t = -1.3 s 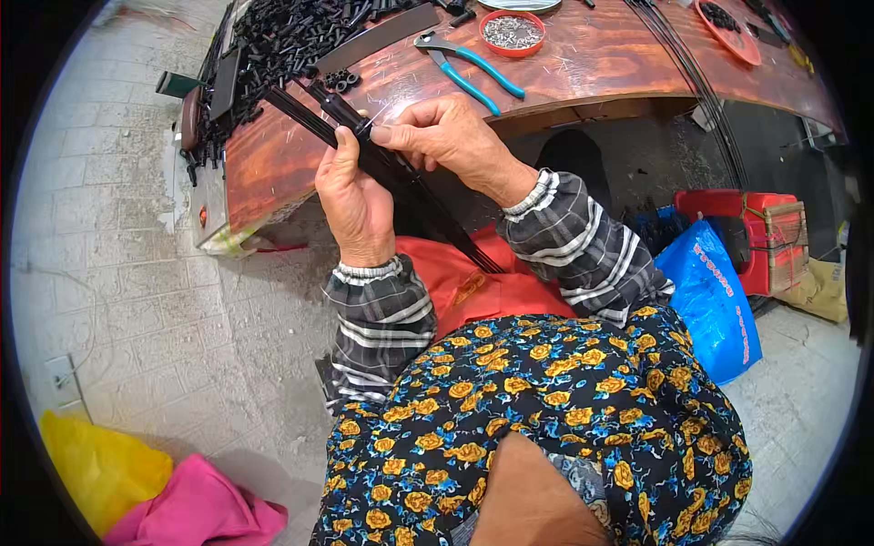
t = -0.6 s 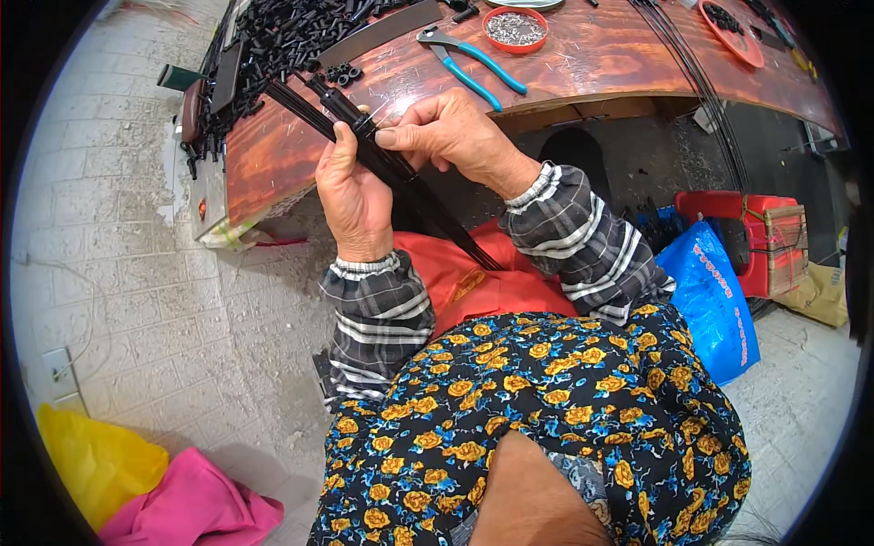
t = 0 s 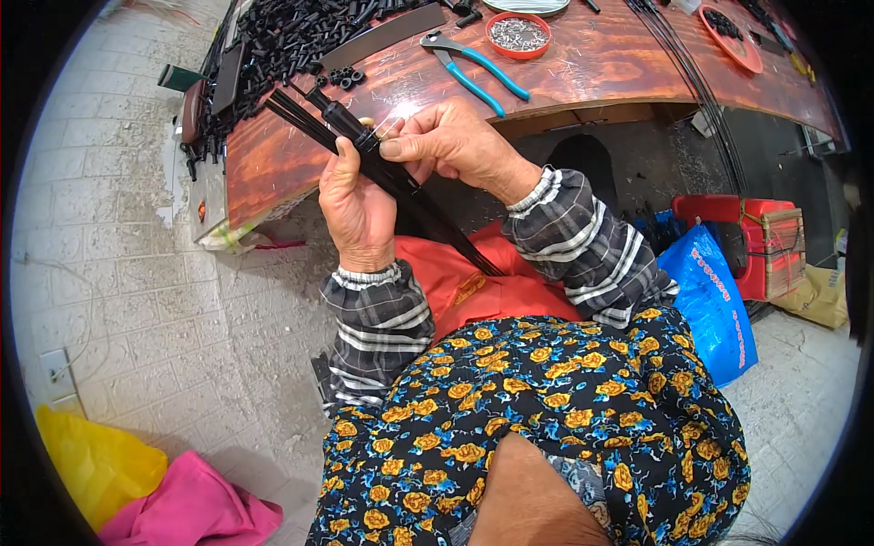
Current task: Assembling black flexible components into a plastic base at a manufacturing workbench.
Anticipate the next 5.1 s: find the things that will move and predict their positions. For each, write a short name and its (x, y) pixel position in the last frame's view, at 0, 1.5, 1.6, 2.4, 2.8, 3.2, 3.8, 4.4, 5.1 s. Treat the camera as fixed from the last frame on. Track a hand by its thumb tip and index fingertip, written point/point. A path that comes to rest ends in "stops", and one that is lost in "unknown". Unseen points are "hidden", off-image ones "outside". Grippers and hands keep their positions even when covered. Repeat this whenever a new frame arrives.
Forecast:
bundle of black umbrella ribs with plastic hub: (392, 177) (378, 190) (377, 191) (371, 197) (378, 190) (356, 205) (360, 198) (380, 183) (397, 177)
teal-handled end-cutting pliers: (467, 67) (467, 67) (467, 67) (467, 67) (467, 67) (457, 58) (477, 132) (440, 147) (488, 158)
left hand: (333, 144)/(362, 125) (322, 178)/(373, 128) (322, 177)/(370, 126) (315, 175)/(352, 128) (322, 167)/(361, 122) (299, 192)/(334, 136) (286, 183)/(354, 132) (314, 153)/(394, 125) (414, 154)/(428, 133)
right hand: (385, 148)/(407, 159) (382, 178)/(378, 178) (380, 178)/(375, 178) (380, 167)/(393, 180) (385, 160)/(387, 152) (454, 81)/(479, 55) (463, 169)/(442, 164) (471, 156)/(443, 112) (531, 204)/(512, 179)

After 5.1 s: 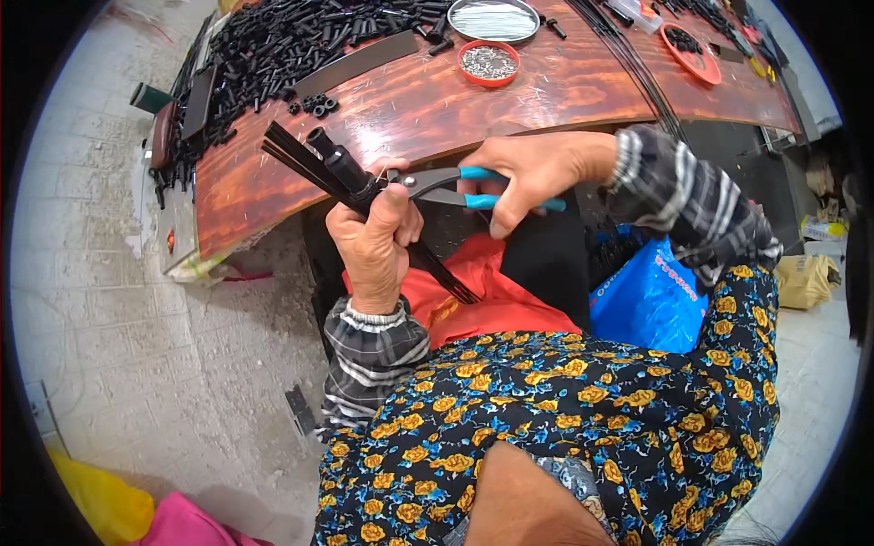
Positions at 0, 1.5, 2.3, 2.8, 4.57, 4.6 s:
bundle of black umbrella ribs with plastic hub: (376, 209) (409, 196) (392, 201) (396, 201) (378, 202) (376, 203)
teal-handled end-cutting pliers: (462, 187) (499, 177) (481, 168) (481, 167) (456, 174) (456, 174)
left hand: (394, 186)/(404, 163) (450, 196)/(446, 160) (315, 168)/(429, 157) (319, 164)/(433, 149) (295, 171)/(380, 129) (292, 176)/(377, 128)
right hand: (505, 230)/(484, 206) (535, 208)/(523, 172) (525, 178)/(496, 137) (522, 172)/(524, 156) (481, 186)/(489, 173) (481, 188)/(488, 174)

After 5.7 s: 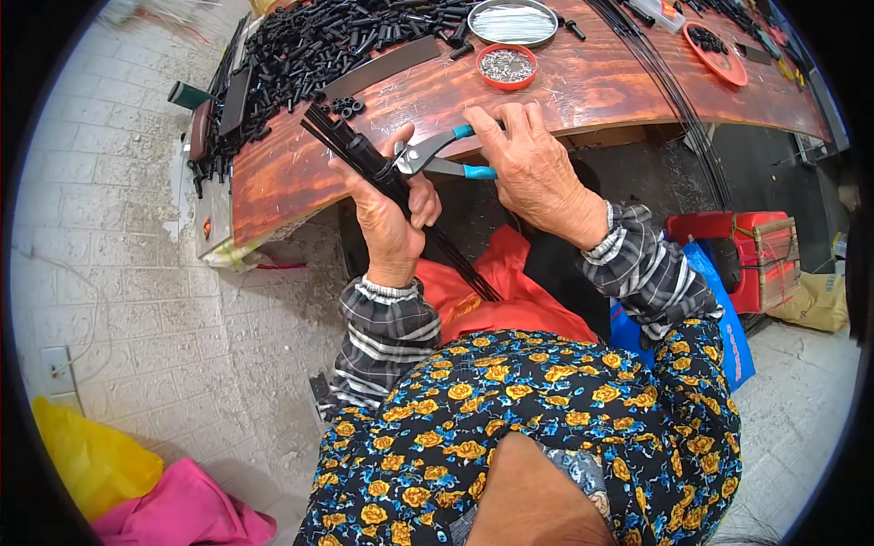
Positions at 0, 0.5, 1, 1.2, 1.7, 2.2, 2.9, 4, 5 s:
bundle of black umbrella ribs with plastic hub: (400, 195) (402, 196) (400, 201) (413, 205) (420, 207) (423, 205) (424, 203) (407, 197) (399, 192)
teal-handled end-cutting pliers: (459, 152) (465, 160) (478, 141) (505, 181) (517, 197) (525, 200) (525, 175) (487, 165) (491, 126)
left hand: (324, 165)/(418, 130) (325, 167)/(420, 132) (335, 178)/(417, 134) (430, 186)/(434, 144) (449, 195)/(446, 152) (454, 207)/(459, 159) (461, 201)/(464, 158) (340, 168)/(440, 144) (335, 166)/(411, 133)
right hand: (510, 157)/(473, 110) (495, 157)/(489, 124) (506, 145)/(488, 110) (556, 238)/(531, 213) (552, 239)/(544, 229) (564, 238)/(552, 229) (587, 217)/(563, 184) (529, 168)/(503, 131) (490, 161)/(508, 154)

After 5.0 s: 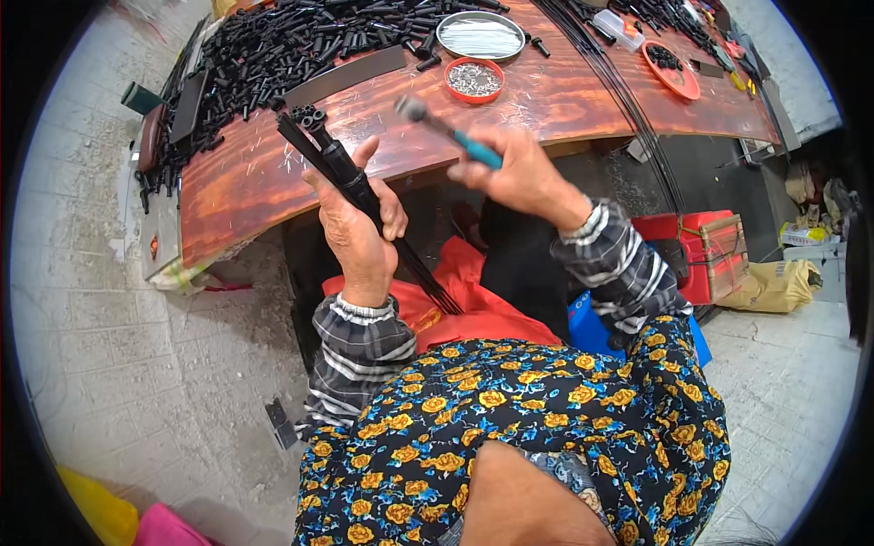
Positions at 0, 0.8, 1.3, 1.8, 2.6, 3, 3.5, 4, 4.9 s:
bundle of black umbrella ribs with plastic hub: (369, 205) (375, 197) (371, 198) (388, 199) (381, 206) (383, 206) stops
teal-handled end-cutting pliers: (462, 139) (429, 70) (461, 30) (486, 77) (475, 106) (481, 101) (478, 106) (460, 104) (464, 128)
left hand: (305, 175)/(380, 143) (319, 165)/(387, 142) (317, 165)/(385, 142) (389, 164)/(391, 138) (405, 177)/(395, 147) (411, 179)/(395, 148) (412, 184)/(401, 151) (426, 189)/(413, 145) (321, 172)/(400, 140)
right hand: (459, 174)/(476, 167) (469, 83)/(461, 74) (468, 77)/(467, 70) (440, 133)/(443, 121) (422, 171)/(427, 164) (418, 162)/(421, 154) (431, 173)/(433, 165) (439, 191)/(432, 172) (412, 167)/(402, 158)

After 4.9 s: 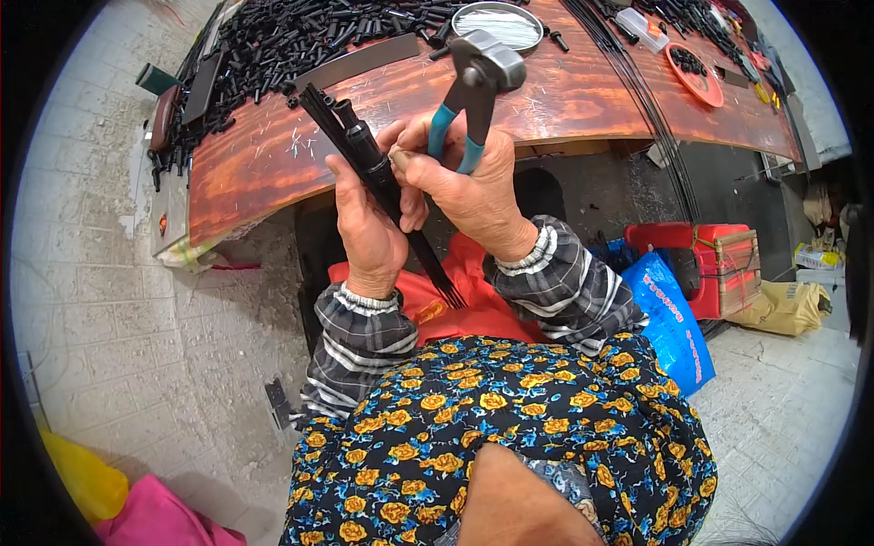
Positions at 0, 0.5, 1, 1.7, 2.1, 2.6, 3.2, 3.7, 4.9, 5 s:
bundle of black umbrella ribs with plastic hub: (389, 197) (387, 197) (381, 201) (366, 203) (369, 204) (356, 211) (347, 212) (338, 233) (499, 223) (539, 174)
teal-handled end-cutting pliers: (464, 120) (469, 119) (432, 96) (431, 164) (439, 165) (428, 173) (404, 171) (397, 114) stops
left hand: (320, 160)/(403, 130) (319, 158)/(402, 128) (308, 166)/(404, 130) (291, 166)/(397, 143) (294, 172)/(402, 148) (284, 177)/(386, 146) (279, 176)/(365, 139) (290, 185)/(325, 148) (321, 239)/(385, 225) (389, 255)/(424, 263)
right hand: (411, 158)/(400, 148) (405, 162)/(403, 154) (402, 169)/(405, 162) (484, 166)/(460, 131) (491, 152)/(490, 137) (462, 177)/(478, 158) (444, 167)/(464, 148) (418, 164)/(441, 160) (412, 250)/(400, 238) (418, 227)/(422, 230)

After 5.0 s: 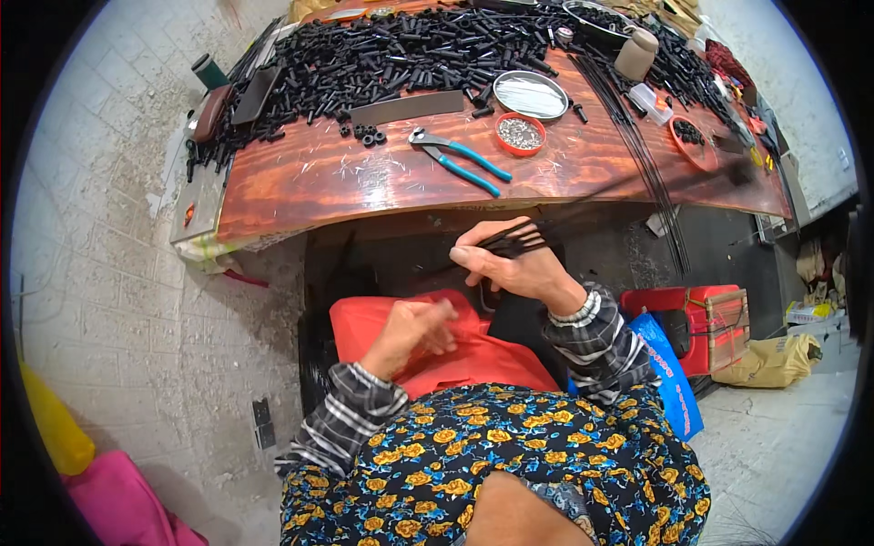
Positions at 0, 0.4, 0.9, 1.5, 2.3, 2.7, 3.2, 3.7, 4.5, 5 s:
bundle of black umbrella ribs with plastic hub: (560, 222) (428, 224) (415, 236) (441, 217) (428, 224) (421, 223) (425, 215) (418, 206) (431, 189) (432, 189)
small black notched plastic ring: (369, 139) (369, 139) (369, 139) (369, 139) hidden hidden hidden hidden (372, 151) (370, 165)
left hand: (418, 283)/(445, 297) (402, 172)/(402, 138) (400, 147)/(411, 144) (403, 129)/(420, 122) (371, 114)/(390, 115) (367, 121)/(383, 108) (366, 117)/(374, 110) (376, 108)/(376, 104) (369, 151)/(368, 140) (371, 162)/(363, 151)
right hand: (455, 257)/(455, 261) (424, 302)/(439, 301) (425, 310)/(443, 306) (416, 130)/(417, 128) (392, 140)/(395, 127) (392, 140)/(390, 137) (390, 138)/(399, 140) (389, 127)/(387, 127) (425, 106)/(413, 107) (427, 108)/(416, 110)

